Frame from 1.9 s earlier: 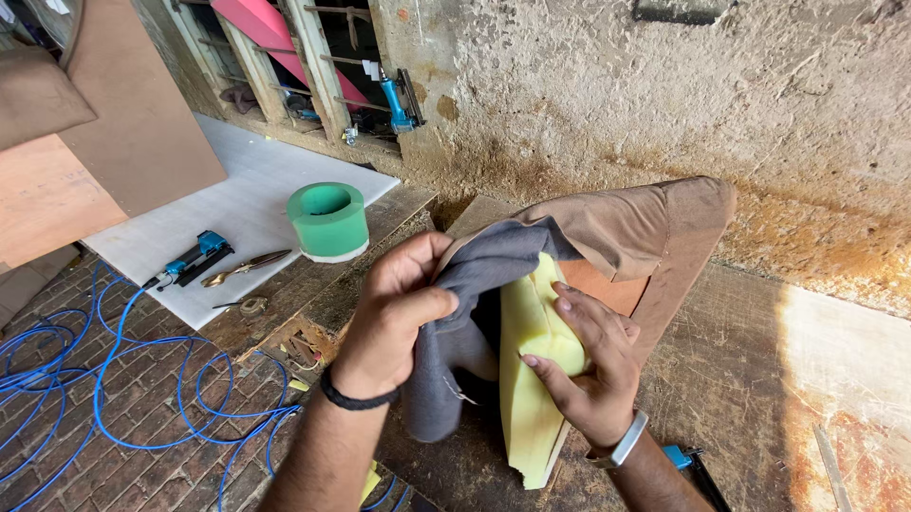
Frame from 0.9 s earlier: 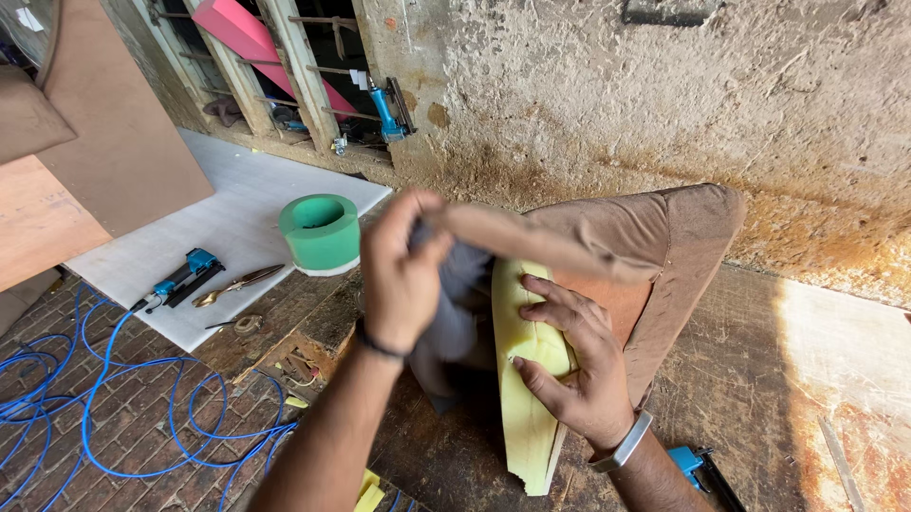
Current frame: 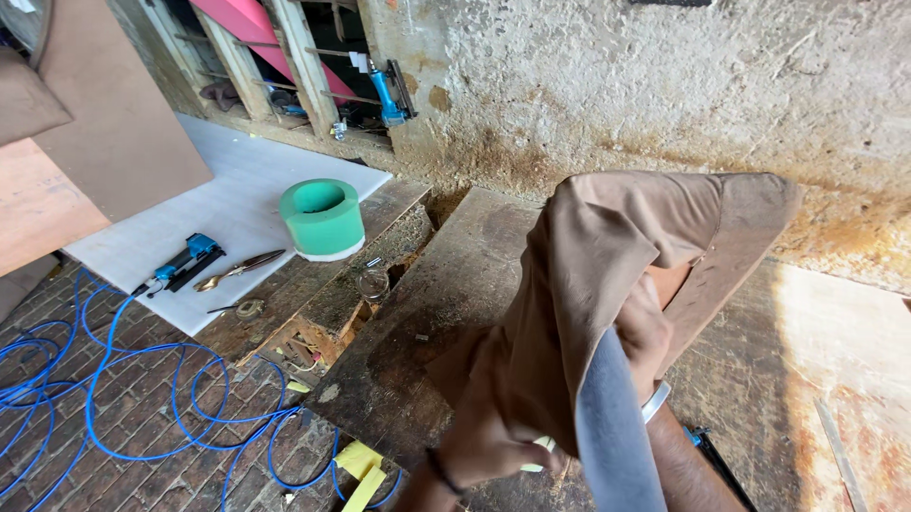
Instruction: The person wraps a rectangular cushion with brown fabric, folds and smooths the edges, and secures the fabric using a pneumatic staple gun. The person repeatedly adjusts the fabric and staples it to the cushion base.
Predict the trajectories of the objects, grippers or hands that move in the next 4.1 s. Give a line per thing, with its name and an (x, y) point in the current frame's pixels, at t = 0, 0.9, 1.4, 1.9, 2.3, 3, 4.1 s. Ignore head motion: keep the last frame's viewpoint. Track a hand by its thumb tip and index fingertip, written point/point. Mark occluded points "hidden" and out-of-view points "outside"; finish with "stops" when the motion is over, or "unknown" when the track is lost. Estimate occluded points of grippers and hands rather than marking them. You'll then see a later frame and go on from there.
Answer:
foam-padded wooden cushion with brown fabric cover: (626, 284) (514, 422) (506, 441) (511, 435) (519, 446) (470, 418) (494, 469)
left hand: (567, 469)/(533, 363) outside/(549, 499) outside (497, 503)/(502, 490) (376, 376)/(365, 376) (263, 428)/(261, 423) (628, 498)/(645, 453)
right hand: (578, 313)/(586, 295) outside/(644, 507) outside outside outside (454, 469)/(450, 465) outside

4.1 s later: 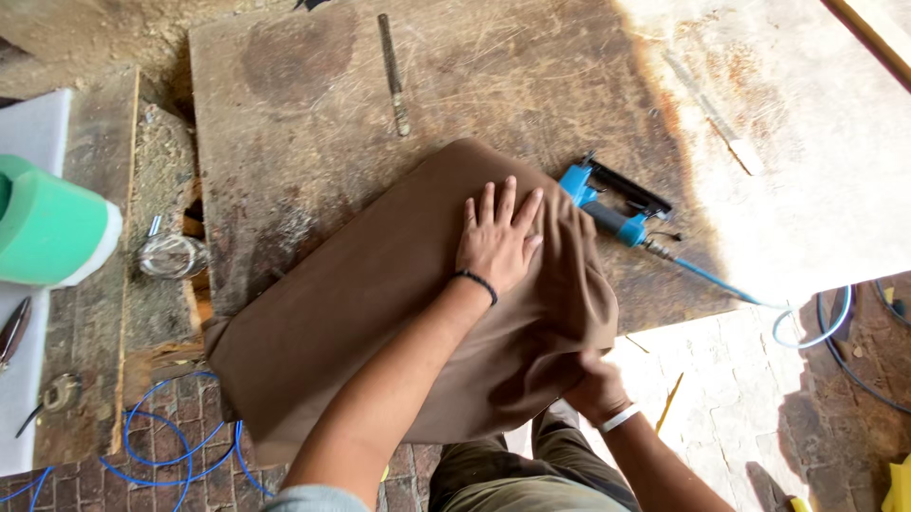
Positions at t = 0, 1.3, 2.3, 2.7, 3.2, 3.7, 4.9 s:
foam-padded wooden cushion with brown fabric cover: (413, 306) (406, 289) (378, 219) (115, 61) (23, 46) (90, 60) (107, 73)
left hand: (532, 238)/(527, 191) (572, 346)/(566, 292) (439, 301)/(328, 298) (163, 190)/outside (209, 163)/outside outside outside
right hand: (584, 351)/(553, 334) (572, 261)/(598, 253) (546, 169)/(518, 118) (108, 42)/(60, 35) (110, 28)/outside (145, 209)/(48, 130) outside

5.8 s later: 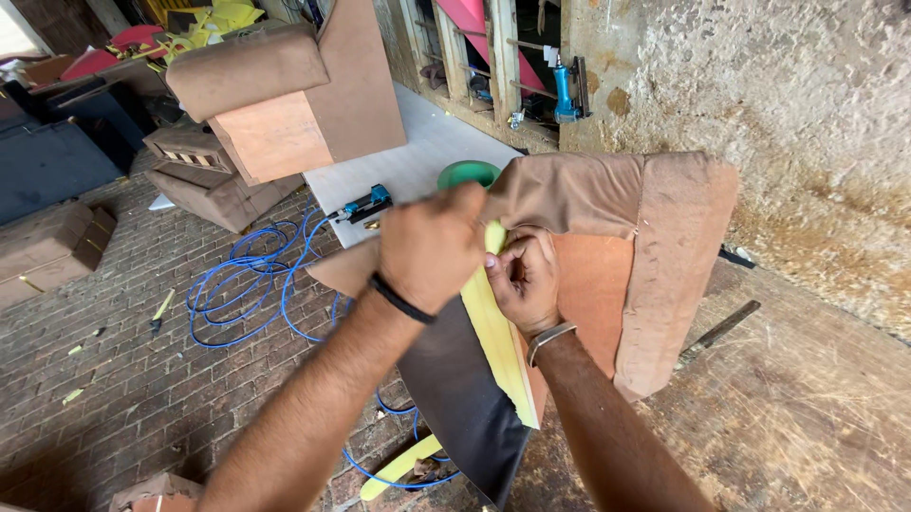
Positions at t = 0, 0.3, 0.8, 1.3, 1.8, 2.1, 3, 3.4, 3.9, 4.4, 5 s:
foam-padded wooden cushion with brown fabric cover: (576, 270) (584, 258) (593, 265) (600, 269) (592, 275) (591, 272) (636, 311) (641, 318) (641, 307) (633, 313) (603, 327)
blue pneumatic staple gun: hidden hidden hidden hidden hidden hidden outside (631, 323) (605, 344) (633, 403) outside
left hand: (476, 213)/(467, 209) (511, 272)/(502, 255) (530, 298)/(522, 272) (544, 319)/(535, 311) (531, 244)/(529, 203) (529, 262)/(533, 238) (545, 290)/(577, 253) (549, 303)/(587, 255) (493, 304)/(588, 246) (491, 304)/(588, 247) (605, 454)/(625, 395)
right hand: (490, 254)/(507, 257) (500, 269)/(533, 215) (562, 235)/(559, 212) (621, 274)/(578, 278) (547, 247)/(530, 272) (537, 242)/(519, 260) outside (623, 347)/(627, 343) (594, 377)/(606, 354) (627, 433)/(631, 426) outside

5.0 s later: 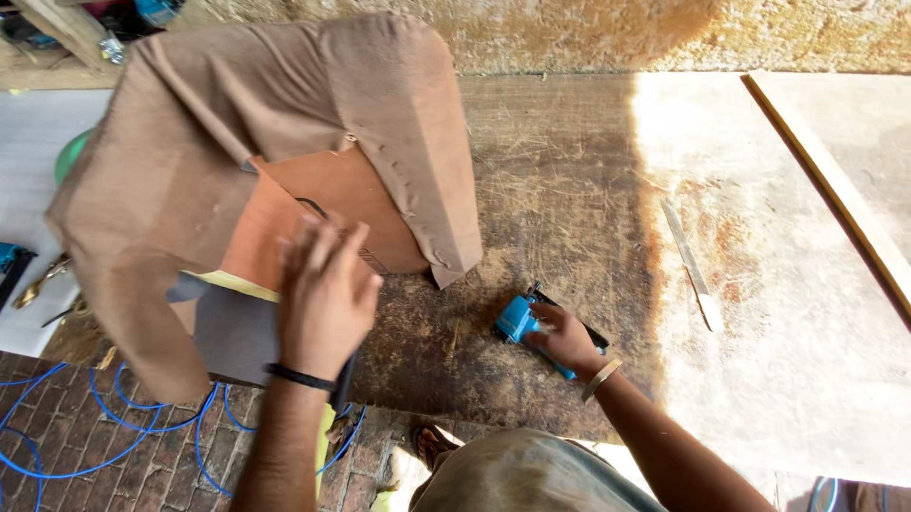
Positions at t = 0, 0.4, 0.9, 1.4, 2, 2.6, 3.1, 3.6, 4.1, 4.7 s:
blue pneumatic staple gun: (541, 330) (526, 317) stops
large brass-handled scissors: (43, 280) (43, 280) (43, 280) (43, 280) (43, 280) (83, 268) (110, 287) (56, 338) (126, 470) (320, 310)
left hand: (381, 279)/(359, 225) (433, 302)/(462, 285) (263, 381)/(303, 405) (110, 447)/(157, 420) (37, 352)/(80, 320) (103, 282)/(89, 272) (115, 297)/(114, 288) (121, 345)/(125, 331) (246, 463)/(248, 441) (352, 324)/(348, 320)
right hand: (526, 336)/(531, 303) (535, 291)/(447, 298) (344, 449)/(342, 433) (141, 481)/(159, 440) (111, 305)/(47, 340) (81, 267)/(64, 267) (142, 322)/(149, 341) (162, 407)/(173, 411) (337, 455)/(346, 467) (395, 373)/(401, 345)

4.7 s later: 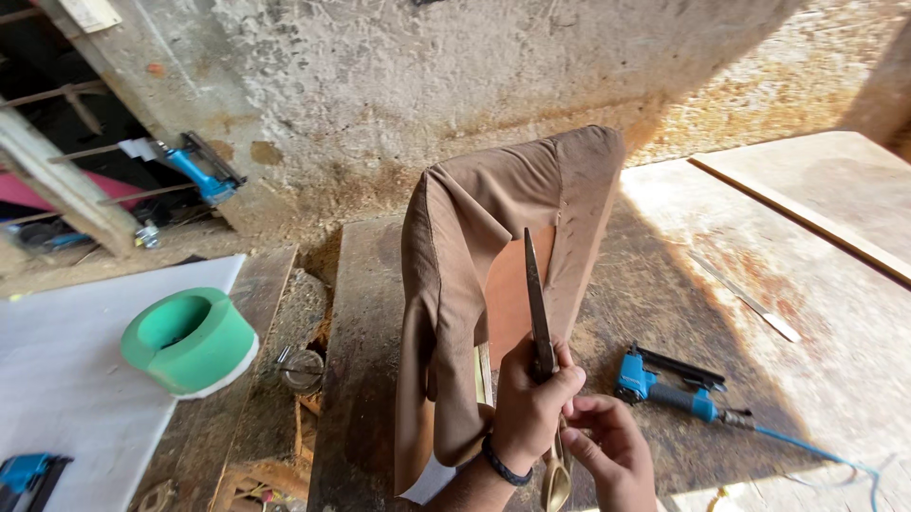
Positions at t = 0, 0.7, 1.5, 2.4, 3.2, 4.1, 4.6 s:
foam-padded wooden cushion with brown fabric cover: (498, 277) (498, 277) (473, 242) (463, 256) (473, 257) (486, 249) (476, 242)
large brass-handled scissors: (545, 363) (537, 300) (496, 322) (486, 342) (461, 321) (518, 406) (511, 389)
left hand: (578, 368)/(567, 368) (480, 265)/(456, 228) (387, 220)/(383, 208) (383, 264)/(384, 257) (401, 267)/(401, 272) (403, 239)/(404, 240) (424, 253)/(422, 248)
right hand: (575, 440)/(571, 410) (547, 374)/(546, 367) (509, 383)/(521, 384) (500, 406)/(511, 400) (476, 372)/(503, 380) (543, 439)/(558, 431) (491, 364)/(482, 343)

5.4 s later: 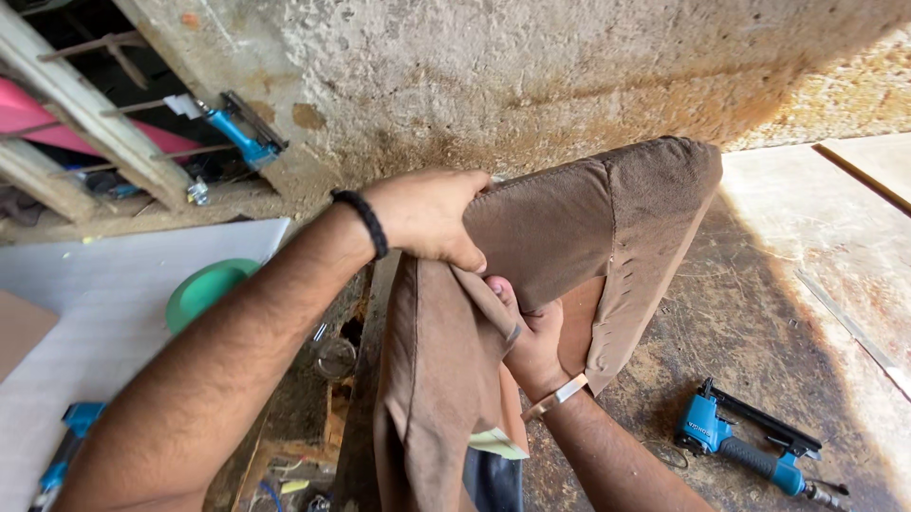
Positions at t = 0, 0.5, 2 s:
foam-padded wooden cushion with brown fabric cover: (527, 284) (526, 301) (559, 294)
blue pneumatic staple gun: (743, 438) (743, 438) (582, 369)
left hand: (476, 266)/(479, 179) (476, 257)/(482, 172) (515, 260)/(519, 168)
right hand: (497, 283)/(486, 282) (680, 439)/(672, 404) (558, 397)/(573, 371)

